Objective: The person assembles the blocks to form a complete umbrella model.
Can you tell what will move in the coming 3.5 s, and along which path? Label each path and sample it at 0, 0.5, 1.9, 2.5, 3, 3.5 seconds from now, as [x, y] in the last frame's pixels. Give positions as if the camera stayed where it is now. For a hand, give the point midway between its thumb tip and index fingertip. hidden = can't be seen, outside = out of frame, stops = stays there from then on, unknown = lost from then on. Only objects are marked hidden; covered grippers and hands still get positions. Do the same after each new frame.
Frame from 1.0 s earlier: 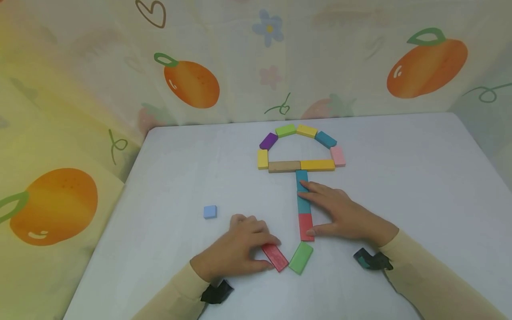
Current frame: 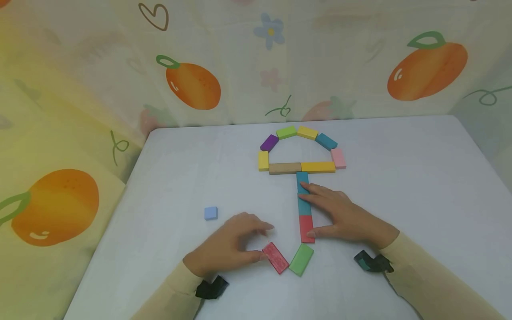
small light blue square block: [211, 213] hidden [217, 210] [248, 218] [264, 228] [269, 232]
left hand: [267, 242] [225, 201] [217, 210] [247, 219] [262, 227] [267, 231]

